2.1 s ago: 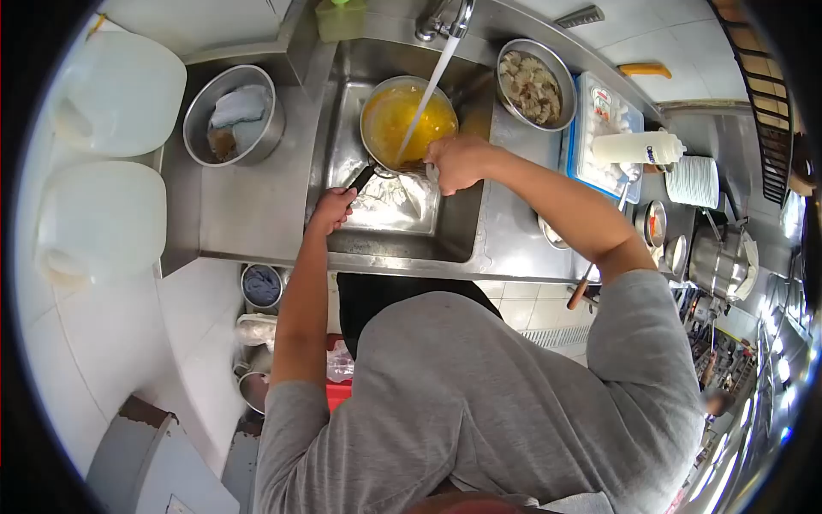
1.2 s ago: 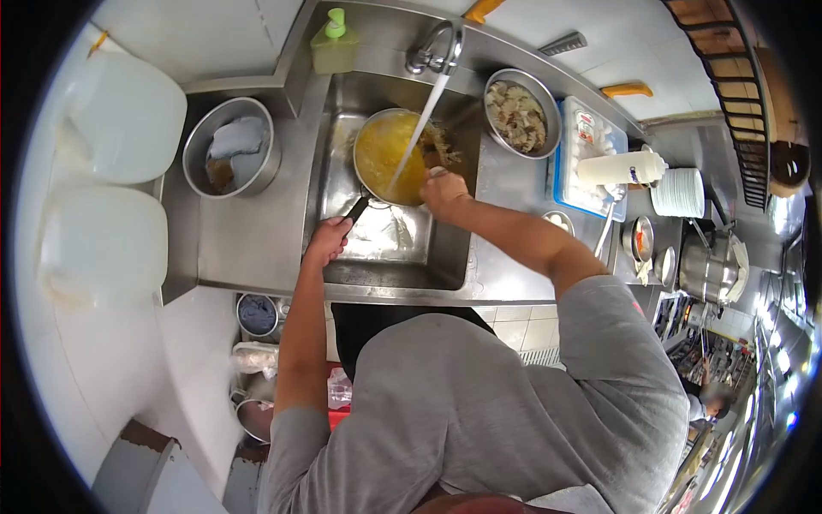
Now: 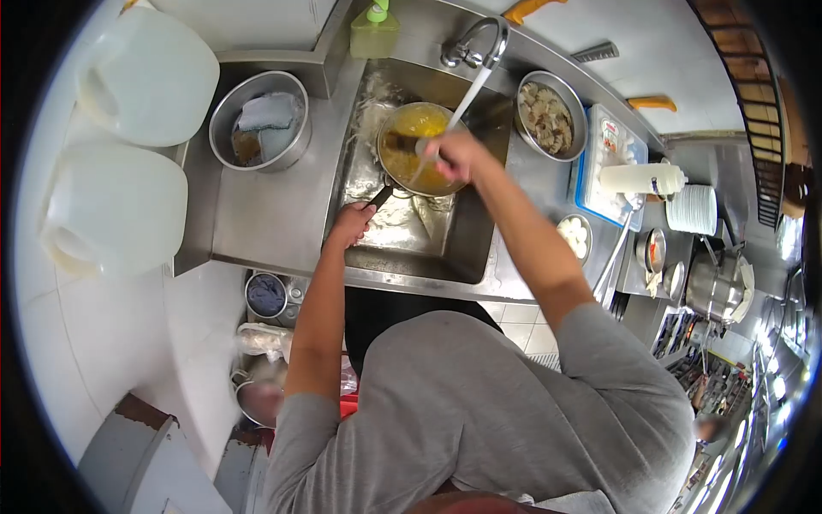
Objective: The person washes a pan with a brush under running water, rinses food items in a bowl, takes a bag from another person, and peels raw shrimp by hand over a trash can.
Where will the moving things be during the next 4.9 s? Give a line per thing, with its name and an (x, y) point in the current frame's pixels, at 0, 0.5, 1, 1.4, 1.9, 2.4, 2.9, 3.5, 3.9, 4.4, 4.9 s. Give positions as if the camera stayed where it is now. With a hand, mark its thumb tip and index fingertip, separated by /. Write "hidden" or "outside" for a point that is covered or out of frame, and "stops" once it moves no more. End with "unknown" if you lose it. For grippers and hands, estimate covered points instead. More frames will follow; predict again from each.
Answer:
metal pan with black handle: (423, 149) (428, 150) (428, 149) (428, 148) (429, 148) (429, 148) (428, 148) (426, 149) (409, 159) (425, 148) (426, 149)
bamboo brush with white grip: (414, 145) (420, 127) (415, 145) (438, 167) (432, 159) (440, 165) (423, 155) (440, 163) (456, 182) (428, 158) (457, 172)
right hand: (424, 150)/(425, 152) (431, 112)/(434, 119) (429, 136)/(431, 134) (436, 162)/(441, 157) (447, 142)/(444, 141) (450, 150)/(450, 147) (443, 154)/(441, 149) (452, 149)/(463, 148) (479, 194)/(459, 175) (433, 198)/(437, 180) (449, 200)/(450, 194)

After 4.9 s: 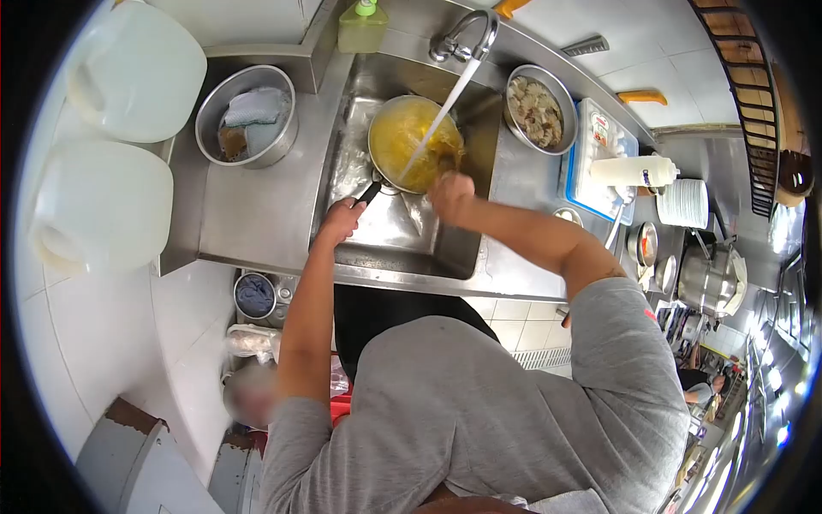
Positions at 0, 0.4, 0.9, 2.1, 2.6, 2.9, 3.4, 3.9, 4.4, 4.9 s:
bamboo brush with white grip: (446, 167) (449, 150) (452, 153) (443, 151) (396, 141) (407, 165) (460, 157) (430, 180) (442, 180) (422, 167)
left hand: (365, 206)/(362, 211) (363, 205)/(358, 216) (366, 204)/(361, 213) (366, 204)/(365, 214) (367, 204)/(366, 214) (366, 205)/(364, 214) (368, 206)/(366, 215) (383, 216)/(377, 210) (373, 202)/(370, 205) (359, 200)/(355, 208)
right hand: (438, 195)/(439, 189) (439, 179)/(441, 172) (452, 186)/(449, 178) (436, 192)/(442, 169) (391, 176)/(404, 151) (422, 196)/(422, 172) (456, 197)/(453, 188) (445, 206)/(440, 180) (467, 216)/(460, 183) (439, 200)/(432, 175)

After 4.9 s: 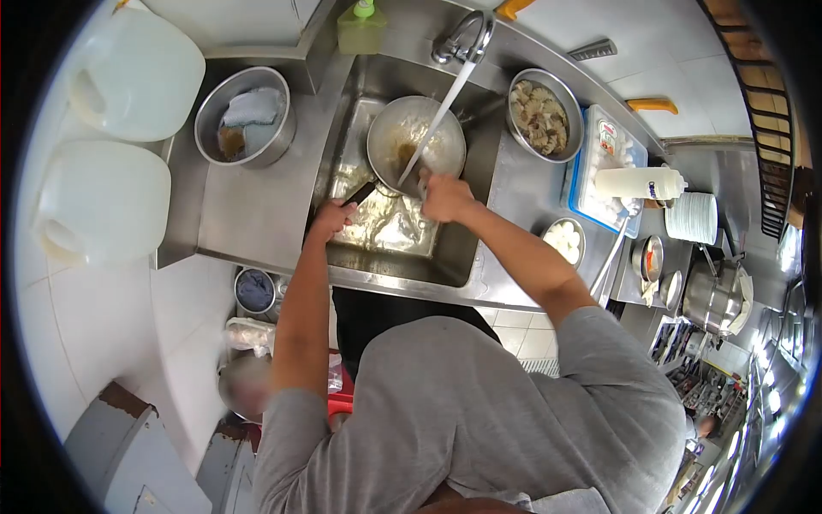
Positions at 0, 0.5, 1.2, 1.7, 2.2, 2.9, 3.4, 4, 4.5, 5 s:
bamboo brush with white grip: (419, 171) (429, 178) (416, 150) (418, 156) (417, 157) (426, 177) (428, 162) (454, 169) (414, 188) (407, 133)
right hand: (434, 205)/(429, 180) (447, 209)/(438, 187) (416, 205)/(422, 169) (421, 204)/(423, 167) (426, 202)/(426, 165) (450, 217)/(439, 188) (439, 198)/(435, 170) (490, 185)/(474, 168) (440, 223)/(430, 188) (387, 164)/(408, 148)

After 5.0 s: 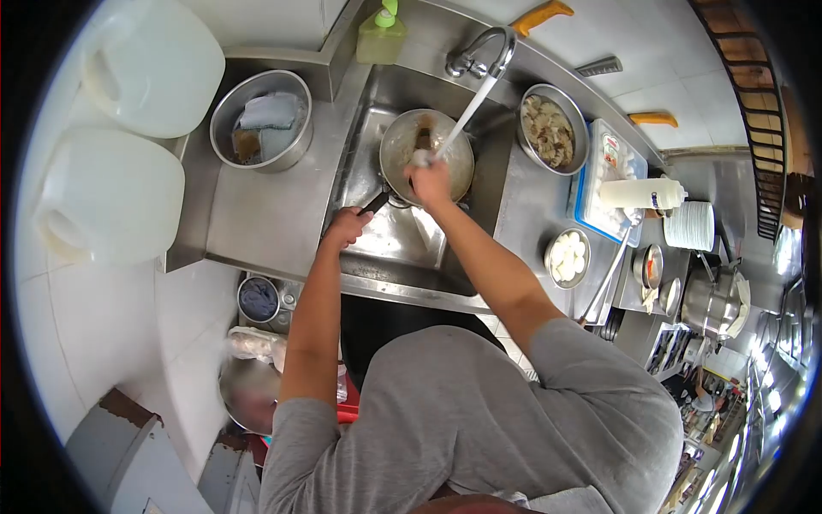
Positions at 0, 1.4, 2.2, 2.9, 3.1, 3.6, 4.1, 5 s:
metal pan with black handle: (426, 157) (426, 157) (427, 155) (428, 158) (433, 162) (439, 170) (428, 159) (417, 160)
bamboo brush with white grip: (423, 144) (431, 203) (411, 181) (421, 178) (448, 200) (464, 188) (457, 172) (423, 167)
left hand: (372, 214)/(366, 223) (372, 215)/(367, 222) (374, 215)/(366, 223) (387, 221)/(384, 223) (389, 223)/(384, 221) (376, 219)/(372, 219) (382, 222)/(375, 229) (379, 229)/(362, 225)
right hand: (403, 174)/(422, 159) (446, 241)/(445, 211) (413, 208)/(416, 194) (445, 217)/(436, 185) (469, 231)/(466, 198) (480, 228)/(484, 193) (466, 207)/(461, 197) (482, 221)/(464, 169)

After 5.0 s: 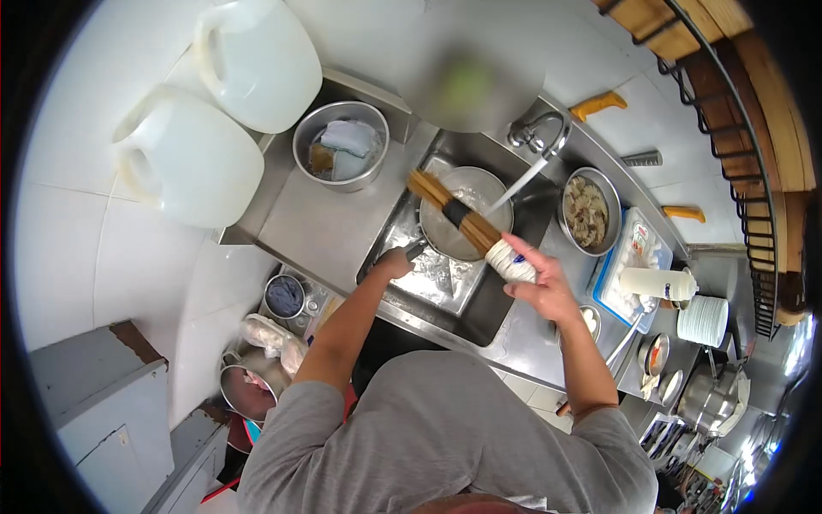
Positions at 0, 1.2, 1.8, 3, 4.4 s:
metal pan with black handle: (465, 213) (470, 231) (470, 231) (470, 231) (473, 210)
bamboo brush with white grip: (470, 225) (378, 79) stops
long metal ladle with wooden handle: (618, 350) (618, 350) (617, 349) (502, 285) (511, 297)
left hand: (417, 267)/(402, 259) (519, 181)/(527, 192) (510, 195)/(502, 208) (486, 202)/(482, 193) (398, 260)/(404, 238)
right hand: (508, 281)/(504, 235) (519, 195)/(515, 196) (583, 387)/(581, 394) (494, 336)/(505, 332) (505, 342)/(511, 338)

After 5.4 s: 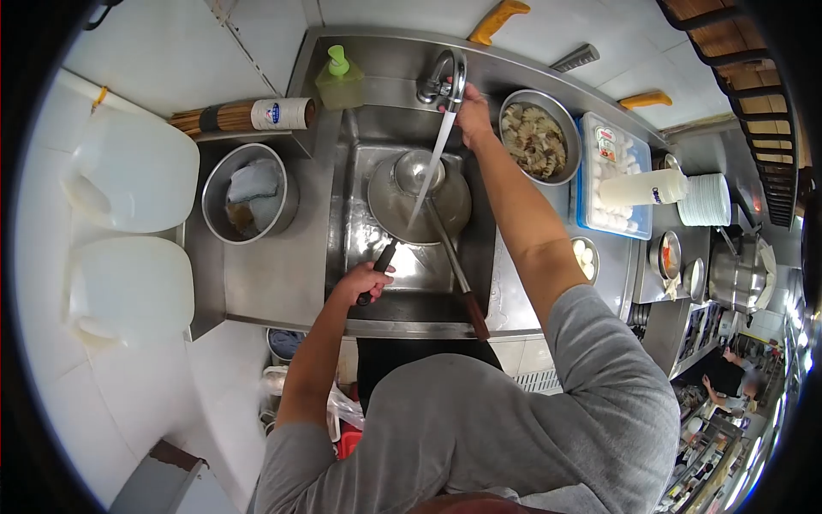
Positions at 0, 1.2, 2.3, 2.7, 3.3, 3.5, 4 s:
metal pan with black handle: (419, 199) (507, 281) (689, 366) (702, 351) (701, 342) stops
left hand: (391, 282)/(393, 275) (390, 390)/(401, 366) (678, 377)/(674, 375) (694, 361)/(691, 361) (694, 358)/(691, 358) (695, 360)/(692, 358) (648, 399)/(649, 392)
right hand: (448, 99)/(447, 82) (626, 415)/(627, 400) (536, 456)/(529, 458) (554, 454)/(546, 455) (558, 456)/(549, 458) (557, 454)/(550, 455) (545, 444)/(539, 446)

